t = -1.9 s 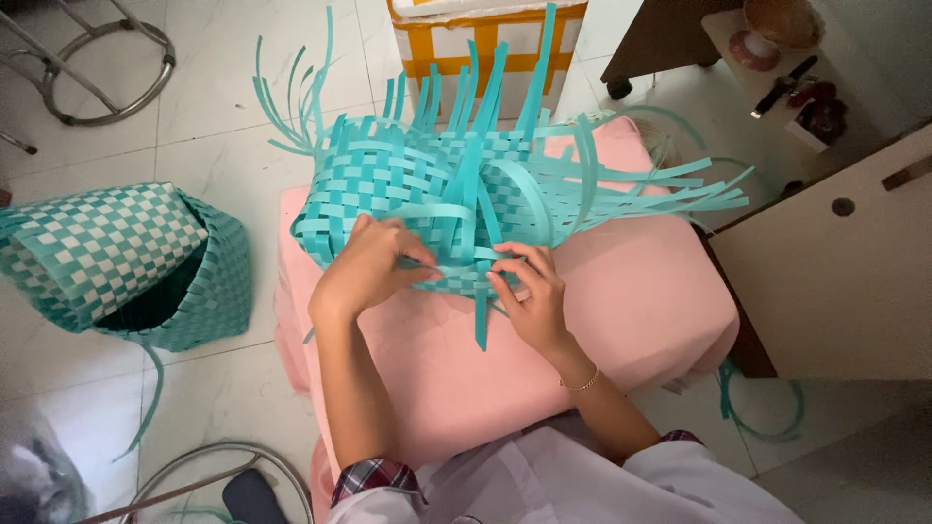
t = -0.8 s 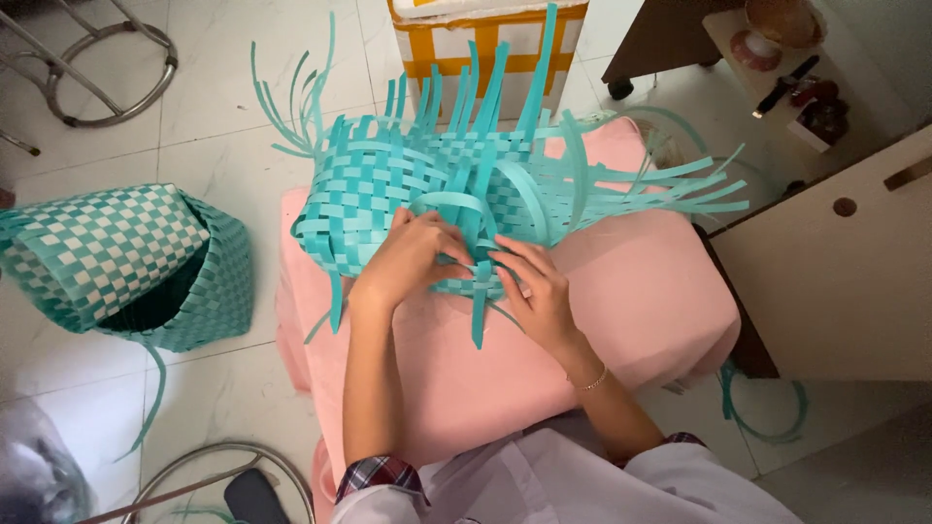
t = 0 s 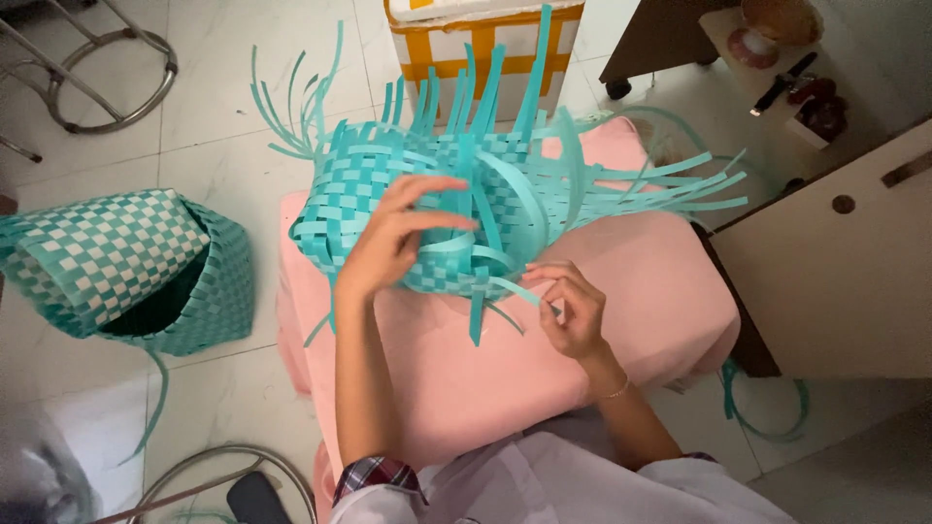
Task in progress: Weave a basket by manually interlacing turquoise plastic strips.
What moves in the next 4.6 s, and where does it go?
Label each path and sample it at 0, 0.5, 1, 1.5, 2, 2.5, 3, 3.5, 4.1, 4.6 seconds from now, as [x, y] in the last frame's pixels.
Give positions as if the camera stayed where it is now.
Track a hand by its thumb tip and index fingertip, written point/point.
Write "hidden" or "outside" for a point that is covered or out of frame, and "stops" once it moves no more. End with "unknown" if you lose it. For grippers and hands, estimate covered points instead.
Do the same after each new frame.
left hand: [411, 227]/[470, 230] [447, 255]/[472, 236] [450, 257]/[469, 247] [450, 247]/[477, 241] [465, 249]/[469, 250] [467, 253]/[472, 252] [473, 259]/[471, 256] [398, 245]/[404, 232] [431, 267]/[419, 258] [431, 260]/[422, 264]
right hand: [538, 300]/[549, 312] [619, 298]/[620, 304] [671, 285]/[672, 294] [726, 265]/[714, 268] [528, 297]/[523, 274] [521, 263]/[521, 260] [519, 271]/[513, 263] [500, 266]/[490, 259] [494, 272]/[483, 261] [496, 276]/[485, 267]

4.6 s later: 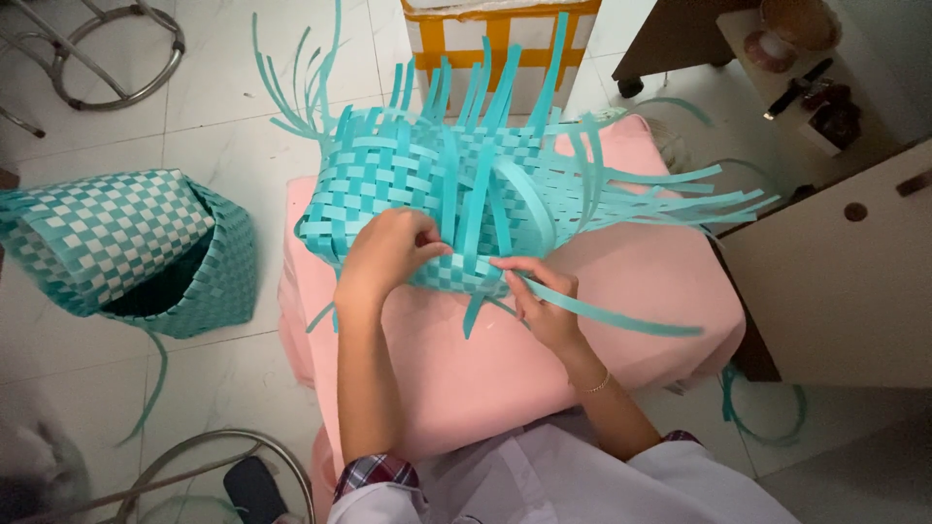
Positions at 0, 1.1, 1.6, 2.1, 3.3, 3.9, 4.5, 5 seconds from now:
left hand: [445, 253]/[435, 256] [454, 228]/[451, 216] [496, 258]/[501, 252] [510, 253]/[511, 232] [516, 256]/[515, 234] [523, 274]/[533, 222] [527, 263]/[535, 205] [525, 251]/[532, 235]
right hand: [510, 272]/[498, 262] [502, 283]/[497, 276] [521, 280]/[524, 266] [565, 278]/[568, 267] [590, 253]/[607, 244] [569, 228]/[567, 213] [545, 256]/[574, 216] [526, 260]/[555, 224]

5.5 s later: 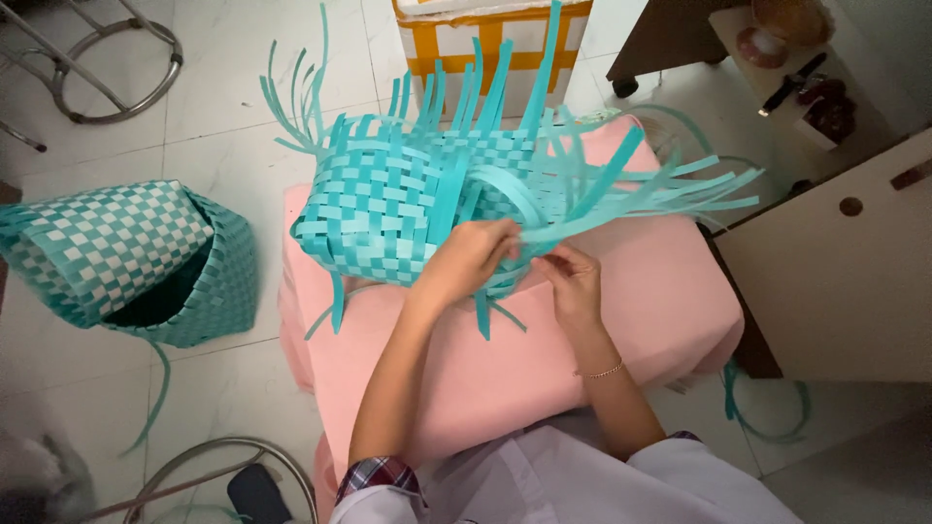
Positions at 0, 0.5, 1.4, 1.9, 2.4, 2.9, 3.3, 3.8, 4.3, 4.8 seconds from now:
partly woven turquoise basket: [438, 201] [438, 200] [439, 201] [438, 201] [436, 203] [411, 203] [401, 200] [405, 198] stops
left hand: [514, 241]/[520, 245] [518, 254]/[532, 242] [540, 257]/[535, 233] [541, 246]/[537, 225] [533, 234]/[529, 203] [468, 255]/[463, 224] [448, 260]/[436, 241] [473, 251]/[456, 232] [471, 247]/[469, 214] [494, 245]/[477, 202]
right hand: [531, 260]/[539, 247] [532, 258]/[538, 247] [556, 259]/[554, 240] [553, 243]/[561, 239] [557, 258]/[561, 254] [498, 295]/[492, 295] [479, 286]/[468, 285] [481, 255]/[498, 254] [507, 246]/[512, 250] [510, 250]/[517, 264]

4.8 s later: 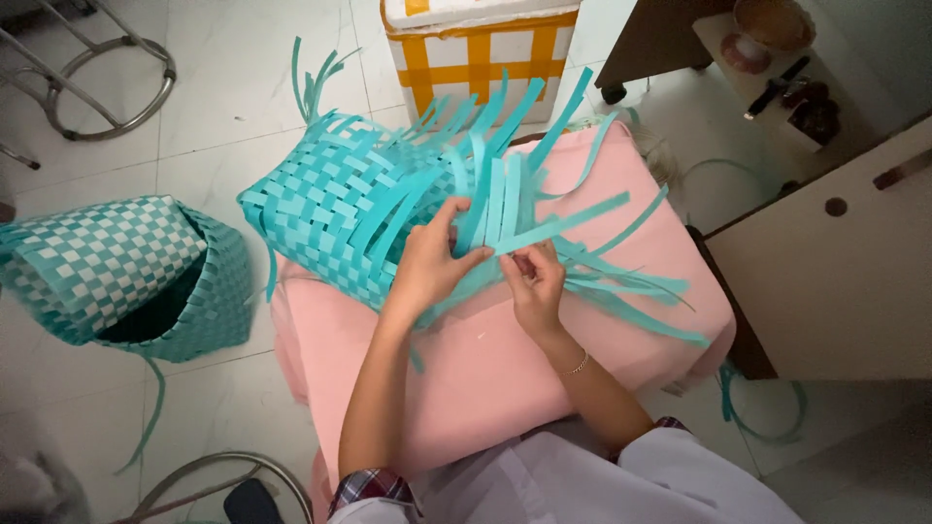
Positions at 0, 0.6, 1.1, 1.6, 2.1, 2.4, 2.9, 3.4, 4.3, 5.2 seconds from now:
partly woven turquoise basket: [402, 213] [400, 213] [401, 212] [394, 198] [358, 190] [346, 194] [348, 196] [347, 200] [361, 198] [376, 217]
left hand: [487, 251]/[469, 210] [475, 249]/[460, 216] [467, 253]/[455, 223] [412, 217]/[398, 192] [325, 199]/[250, 176] [399, 217]/[362, 168] [397, 237]/[378, 237] [369, 211]/[350, 217] [373, 196]/[360, 201] [279, 316]/[267, 330]
right hand: [503, 255]/[510, 269] [499, 247]/[503, 246] [530, 237]/[535, 246] [505, 222]/[509, 217] [434, 174]/[471, 124] [427, 199]/[439, 197] [391, 242]/[434, 241] [398, 212]/[409, 212] [449, 344]/[458, 303] [511, 216]/[583, 75]

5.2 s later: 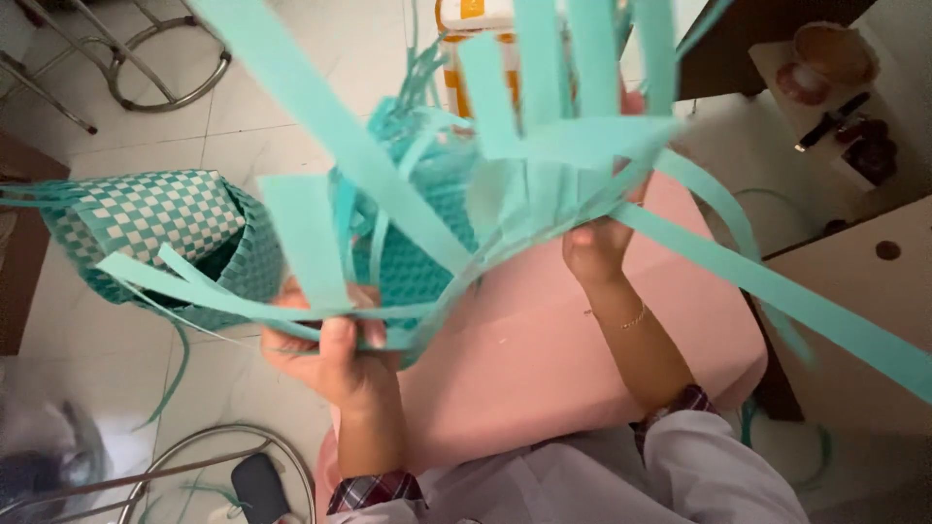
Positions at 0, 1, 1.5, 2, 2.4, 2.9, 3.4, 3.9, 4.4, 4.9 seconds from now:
left hand: [344, 313]/[329, 324] [416, 232]/[399, 243] [448, 238]/[421, 237] [467, 254]/[437, 244] [405, 223]/[338, 198] [401, 222]/[325, 195] [426, 234]/[364, 216] [448, 235]/[392, 204] [436, 228]/[395, 206] [437, 218]/[390, 206]
right hand: [574, 237]/[663, 105] [548, 196]/[561, 176] [560, 222]/[567, 111] [544, 211]/[544, 148] [643, 144]/[783, 60] [606, 182]/[592, 149] [473, 241]/[470, 224] [458, 251]/[467, 241] [524, 216]/[522, 173] [497, 243]/[522, 184]

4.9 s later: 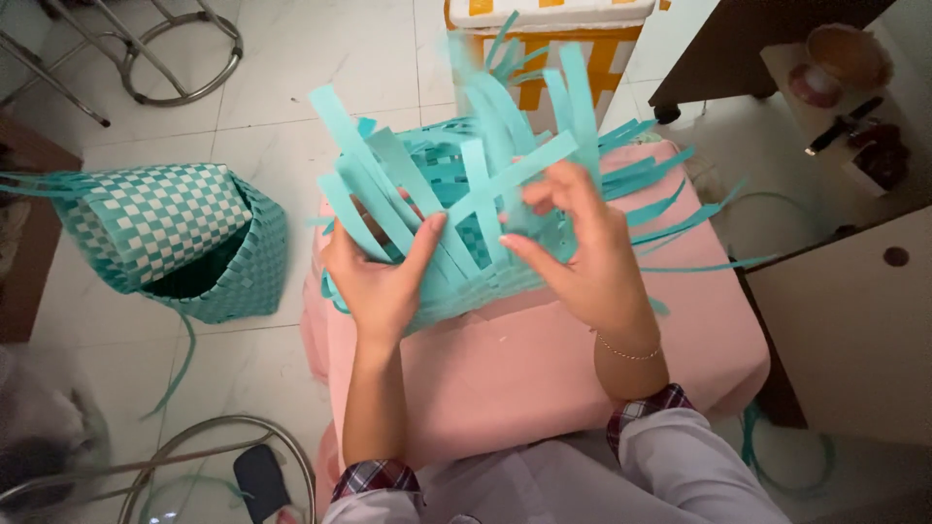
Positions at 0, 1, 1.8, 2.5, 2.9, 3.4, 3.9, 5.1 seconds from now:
partly woven turquoise basket: [460, 221] [460, 221] [444, 222] [441, 217] [440, 218] [452, 218] stops
left hand: [444, 216]/[398, 203] [439, 221]/[391, 211] [343, 200]/[218, 246] [317, 190]/[223, 236] [311, 198]/[225, 233] [471, 237]/[478, 209] [478, 236]/[460, 243] [443, 206]/[434, 219]
right hand: [504, 242]/[531, 184] [530, 213]/[554, 185] [569, 186]/[584, 167] [488, 264]/[488, 233] [488, 250]/[485, 242] [505, 226]/[502, 219] [547, 202]/[555, 164] [533, 223]/[525, 149]

